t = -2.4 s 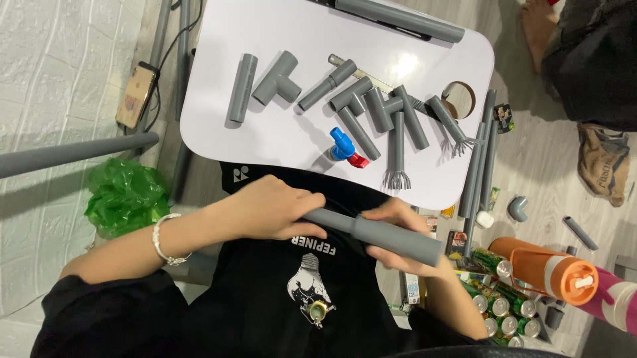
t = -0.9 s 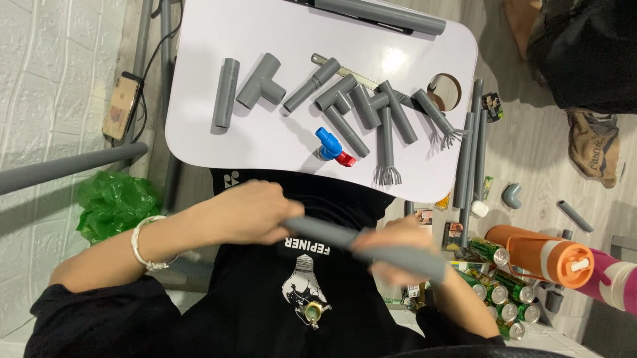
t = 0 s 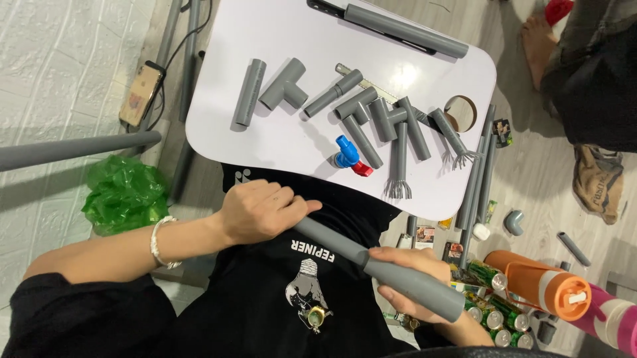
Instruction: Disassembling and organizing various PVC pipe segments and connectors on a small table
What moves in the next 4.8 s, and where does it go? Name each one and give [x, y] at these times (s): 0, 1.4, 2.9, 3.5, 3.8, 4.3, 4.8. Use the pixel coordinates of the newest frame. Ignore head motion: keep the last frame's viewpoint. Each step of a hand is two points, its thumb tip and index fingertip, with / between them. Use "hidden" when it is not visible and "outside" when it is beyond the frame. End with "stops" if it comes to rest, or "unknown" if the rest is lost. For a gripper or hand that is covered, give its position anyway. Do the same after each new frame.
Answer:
grey PVC tee connector: [414, 285] [459, 258] [532, 222] [470, 192] [470, 194] [448, 209] [439, 331]
grey PVC tee connector: [284, 85] [284, 85] [323, 99] [381, 168] [382, 169] [360, 193] [283, 267]
grey PVC pipe with dark tip: [317, 233] [374, 178] [427, 156] [337, 154] [313, 155] [273, 157] [334, 278]
long grey PVC pipe: hidden [400, 263] [428, 267] [412, 252] [412, 255] [414, 259] hidden
short grey PVC pipe: [250, 92] [232, 75] [305, 113] stops
left hand: [316, 196]/[287, 205] [232, 97]/[223, 84] [301, 105]/[314, 77] [367, 179]/[384, 151] [369, 182]/[386, 153] [374, 208]/[382, 174] [316, 268]/[284, 266]
right hand: [382, 293]/[373, 256] [426, 254]/[434, 210] [530, 225]/[514, 193] [460, 193]/[439, 161] [458, 197]/[436, 164] [432, 213]/[411, 174] [393, 321]/[379, 306]

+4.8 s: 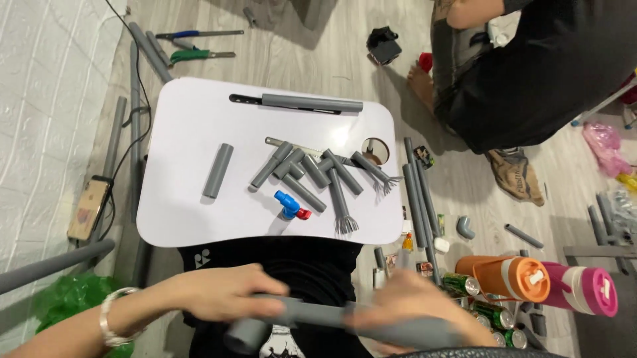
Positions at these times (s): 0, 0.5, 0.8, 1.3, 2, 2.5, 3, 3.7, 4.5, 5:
grey PVC tee connector: [406, 330] [439, 257] [422, 245] [419, 238] [343, 199] [386, 170] [324, 135] [383, 181] [568, 323] [483, 259]
grey PVC tee connector: [254, 318] [230, 163] [224, 146] [258, 147] [311, 186] [373, 154] [309, 137] [319, 139] stops
grey PVC pipe with dark tip: [304, 313] [220, 169] [209, 153] [201, 150] [219, 177] [176, 134] [221, 145] [228, 159] stops
long grey PVC pipe: hidden hidden hidden hidden [415, 199] [471, 207] [400, 154] [405, 198] [417, 297] [403, 276]
left hand: [281, 307]/[255, 317] [235, 176]/[232, 160] [231, 157]/[214, 138] [228, 154]/[210, 135] [276, 185]/[256, 171] [173, 152]/[167, 133] [222, 155]/[215, 142] [255, 156]/[253, 130] [358, 285]/[341, 275] [323, 278]/[328, 236]
right hand: [368, 338]/[348, 325] [406, 260]/[408, 226] [394, 239]/[388, 214] [392, 231]/[389, 208] [335, 185]/[328, 155] [390, 173]/[387, 137] [335, 136]/[319, 117] unknown

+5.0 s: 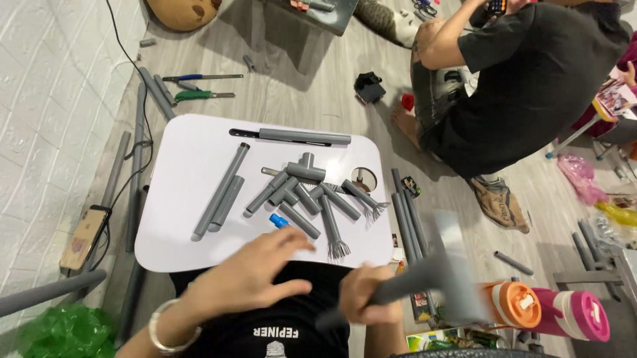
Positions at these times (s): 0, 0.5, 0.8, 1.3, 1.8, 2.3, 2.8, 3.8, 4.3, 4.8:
grey PVC tee connector: [453, 271] [282, 341] [281, 328] [274, 330] outside [236, 349] [266, 321] [251, 357] [207, 225] [229, 159]
long grey PVC pipe: [383, 291] [314, 341] [330, 321] [322, 318] outside [315, 337] [326, 337] [283, 337] [388, 253] [327, 169]
left hand: [308, 296]/[312, 255] [266, 339]/[294, 329] [282, 335]/[296, 327] [274, 336]/[280, 327] outside [250, 341]/[259, 326] [263, 338]/[272, 315] [263, 337]/[263, 340] [231, 231]/[227, 197] [241, 168]/[226, 161]
right hand: [356, 318]/[355, 319] [319, 354]/[324, 351] [314, 336]/[315, 333] [304, 327]/[303, 323] outside [334, 338]/[330, 342] outside/[298, 352] [288, 352]/[299, 347] [343, 249]/[345, 245] [333, 184]/[332, 168]

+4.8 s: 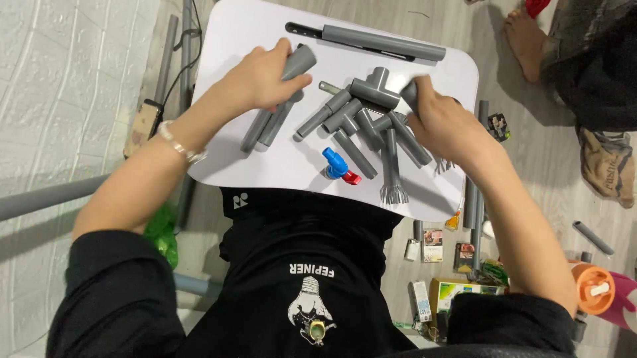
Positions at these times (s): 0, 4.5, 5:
grey PVC tee connector: [294, 68] [314, 97] [314, 97]
long grey PVC pipe: [414, 95] [405, 73] [405, 73]
small amber bottle: [453, 222] [460, 236] [503, 230]
small orange bottle cap: [457, 213] [461, 231] [525, 232]
right hand: [417, 117]/[421, 95] [454, 234]/[460, 232] [508, 236]/[509, 222]

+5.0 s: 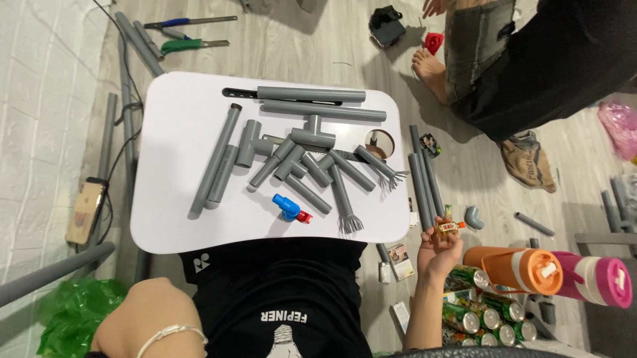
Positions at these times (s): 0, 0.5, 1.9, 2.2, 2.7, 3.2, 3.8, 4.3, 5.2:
small amber bottle: [447, 228] [417, 233] [293, 302] [288, 290] [281, 273] [280, 265] [271, 276] [328, 325] hidden
small orange bottle cap: [462, 225] [433, 223] hidden hidden [275, 271] hidden hidden hidden hidden
right hand: [449, 232]/[447, 219] [427, 231]/[418, 218] [277, 320]/[287, 317] [268, 297]/[274, 291] [268, 286]/[271, 278] [269, 273]/[273, 272] [268, 284]/[266, 281] [332, 343]/[307, 326] [372, 317]/[363, 332]

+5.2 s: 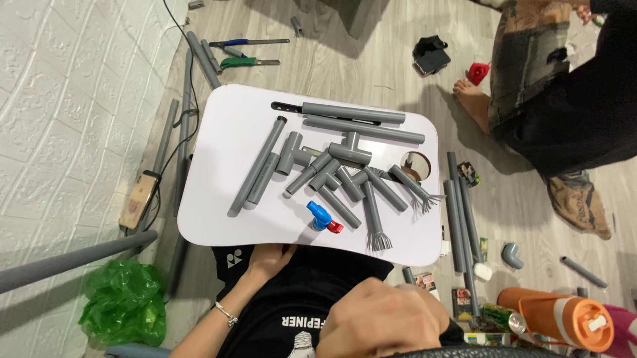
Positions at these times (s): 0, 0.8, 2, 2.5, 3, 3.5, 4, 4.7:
small amber bottle: hidden [325, 275] hidden [379, 349] outside [325, 277] [327, 285] [354, 304]
small orange bottle cap: hidden hidden [282, 224] [283, 231] [278, 231] [305, 273] [311, 279] [339, 305]
left hand: [295, 246]/[290, 236] [299, 254]/[293, 251] [289, 232]/[286, 226] [289, 236]/[285, 229] [282, 238]/[280, 229] [308, 283]/[306, 271] [309, 290]/[311, 277] [313, 288]/[310, 278]
right hand: [405, 329]/[392, 345] [333, 283]/[302, 260] [449, 277]/[462, 290] [381, 352]/[362, 342] [368, 318]/[370, 332] [322, 289]/[315, 270] [324, 293]/[316, 280] [354, 310]/[351, 308]

